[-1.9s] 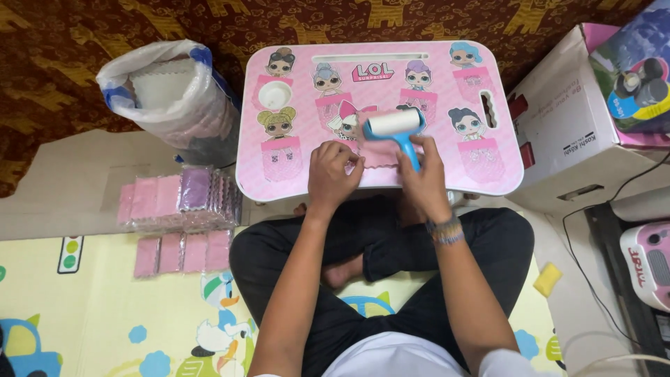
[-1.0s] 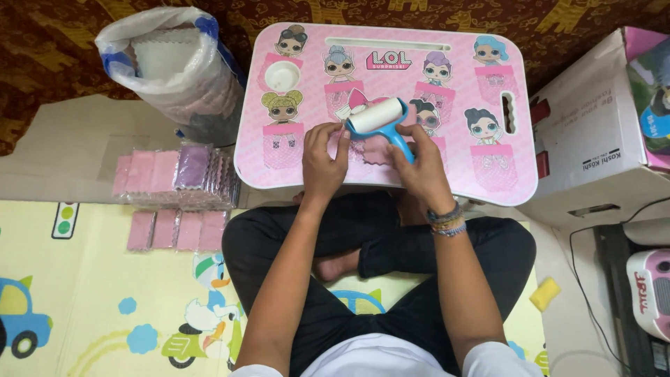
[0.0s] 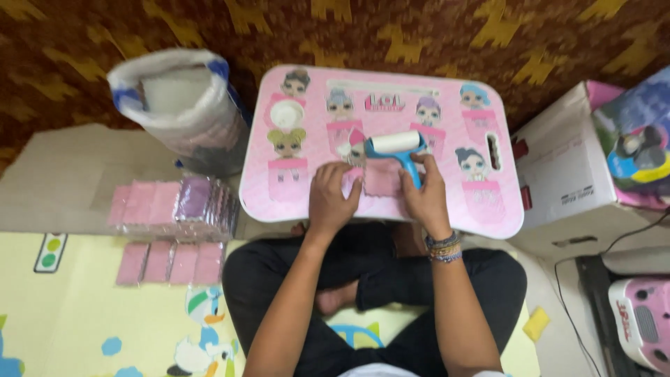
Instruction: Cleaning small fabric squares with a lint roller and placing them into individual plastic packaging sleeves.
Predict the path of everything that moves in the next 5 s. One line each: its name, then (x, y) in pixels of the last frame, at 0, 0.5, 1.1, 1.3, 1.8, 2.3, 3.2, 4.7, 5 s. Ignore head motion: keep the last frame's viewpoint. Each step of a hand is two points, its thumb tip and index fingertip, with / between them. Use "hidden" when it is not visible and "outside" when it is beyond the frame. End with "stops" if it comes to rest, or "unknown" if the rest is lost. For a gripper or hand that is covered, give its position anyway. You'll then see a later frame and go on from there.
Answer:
blue lint roller: (398, 150) (394, 146) outside outside (387, 26) hidden hidden hidden hidden
pink fabric square: (382, 174) (381, 175) (384, 175) (384, 175) (384, 175) (385, 190) (385, 194) (389, 197) (390, 198)
left hand: (360, 181)/(353, 170) (363, 189)/(357, 179) (361, 189)/(355, 178) (360, 189)/(354, 178) (371, 194)/(354, 177) (362, 193)/(354, 185) (357, 186)/(356, 182) (371, 203)/(364, 186) (373, 208)/(367, 198)
right hand: (403, 170)/(410, 156) (399, 154)/(398, 161) outside outside (406, 54)/(391, 52) (398, 186)/(406, 166) (407, 182)/(409, 179) (408, 200)/(413, 199) (409, 198)/(413, 196)

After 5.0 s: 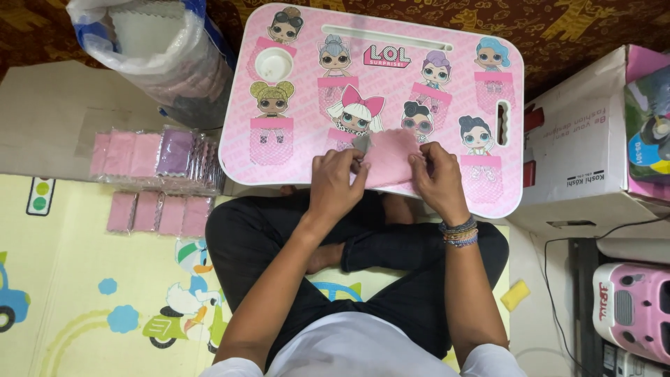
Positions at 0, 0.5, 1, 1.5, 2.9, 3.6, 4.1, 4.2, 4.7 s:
pink fabric square: (389, 158) (393, 155) (390, 158) (389, 157) (395, 157) (398, 154) (388, 139) (385, 141) (387, 152)
left hand: (369, 167)/(364, 156) (372, 165)/(372, 157) (376, 172)/(374, 154) (375, 167)/(374, 153) (380, 171)/(372, 146) (384, 178)/(370, 147) (384, 188)/(371, 157) (383, 192)/(370, 162) (374, 187)/(373, 161)
right hand: (412, 158)/(416, 156) (414, 155)/(420, 153) (417, 157)/(420, 158) (418, 157)/(422, 158) (424, 161)/(432, 150) (413, 165)/(437, 149) (409, 123)/(417, 101) (395, 158)/(401, 129) (402, 182)/(397, 172)

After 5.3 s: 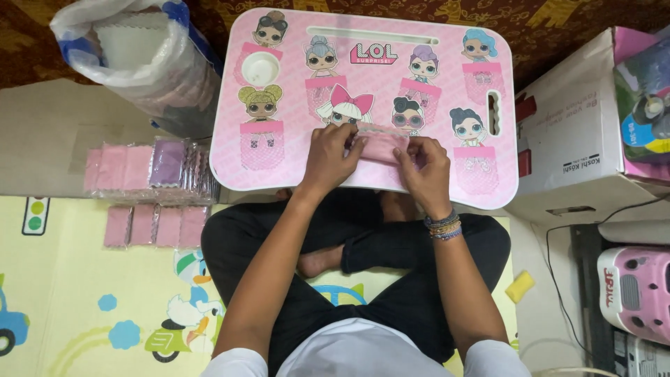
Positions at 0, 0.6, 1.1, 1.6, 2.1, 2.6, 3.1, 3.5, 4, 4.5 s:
blue lint roller: hidden hidden hidden hidden hidden outside outside outside outside (399, 118)
pink fabric square: (381, 148) (381, 143) (376, 143) (373, 145) (373, 146) (371, 145) (375, 155) (372, 157) (369, 145) (359, 180)
left hand: (365, 143)/(359, 135) (365, 139)/(358, 132) (364, 135)/(354, 117) (366, 140)/(355, 143) (366, 140)/(354, 151) (367, 145)/(356, 145) (366, 152)/(355, 157) (365, 152)/(355, 153) (362, 140)/(348, 146) (345, 129)/(335, 145)
right hand: (395, 152)/(404, 146) (398, 146)/(407, 139) (396, 148)/(398, 146) (386, 131)/(393, 117) (383, 137)/(400, 110) (387, 149)/(391, 122) (416, 104)/(424, 88) outside (448, 49)/(462, 14) (404, 152)/(409, 143)

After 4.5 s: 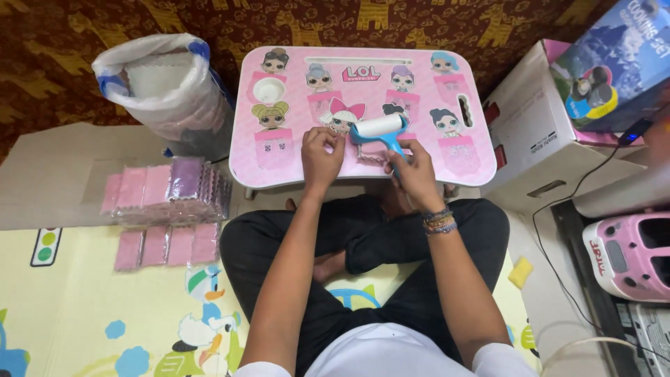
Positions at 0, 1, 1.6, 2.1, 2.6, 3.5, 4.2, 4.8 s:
blue lint roller: (383, 134) (394, 139) (370, 146) (392, 140) (385, 134) (385, 130) (387, 152) (393, 150)
pink fabric square: (372, 151) (372, 151) (372, 151) (372, 151) (364, 154) (371, 157) (364, 164) (364, 164)
left hand: (341, 138)/(335, 152) (340, 142)/(336, 136) (338, 138)/(334, 133) (338, 137)/(333, 131) (364, 150)/(345, 133) (378, 171)/(345, 118) (346, 138)/(321, 117) (334, 135)/(321, 120)
right hand: (392, 151)/(395, 145) (418, 156)/(414, 146) (392, 164)/(387, 153) (405, 161)/(403, 150) (397, 155)/(397, 145) (393, 148)/(395, 139) (402, 176)/(400, 162) (413, 175)/(409, 162)

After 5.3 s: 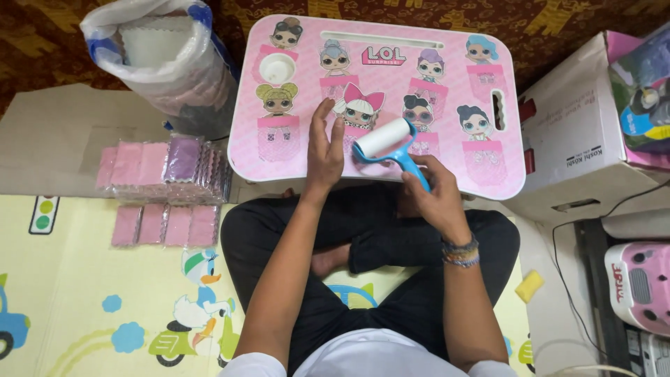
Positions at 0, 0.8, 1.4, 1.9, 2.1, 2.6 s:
blue lint roller: (390, 148) (398, 127) (392, 120) (444, 60) outside outside
pink fabric square: (373, 164) (381, 146) stops
left hand: (341, 120)/(331, 100) (375, 155)/(347, 100) (378, 166)/(355, 116) (378, 166)/(356, 121) stops
right hand: (407, 174)/(407, 159) (409, 154)/(411, 142) (399, 140)/(395, 136) (459, 64)/(442, 65) outside outside

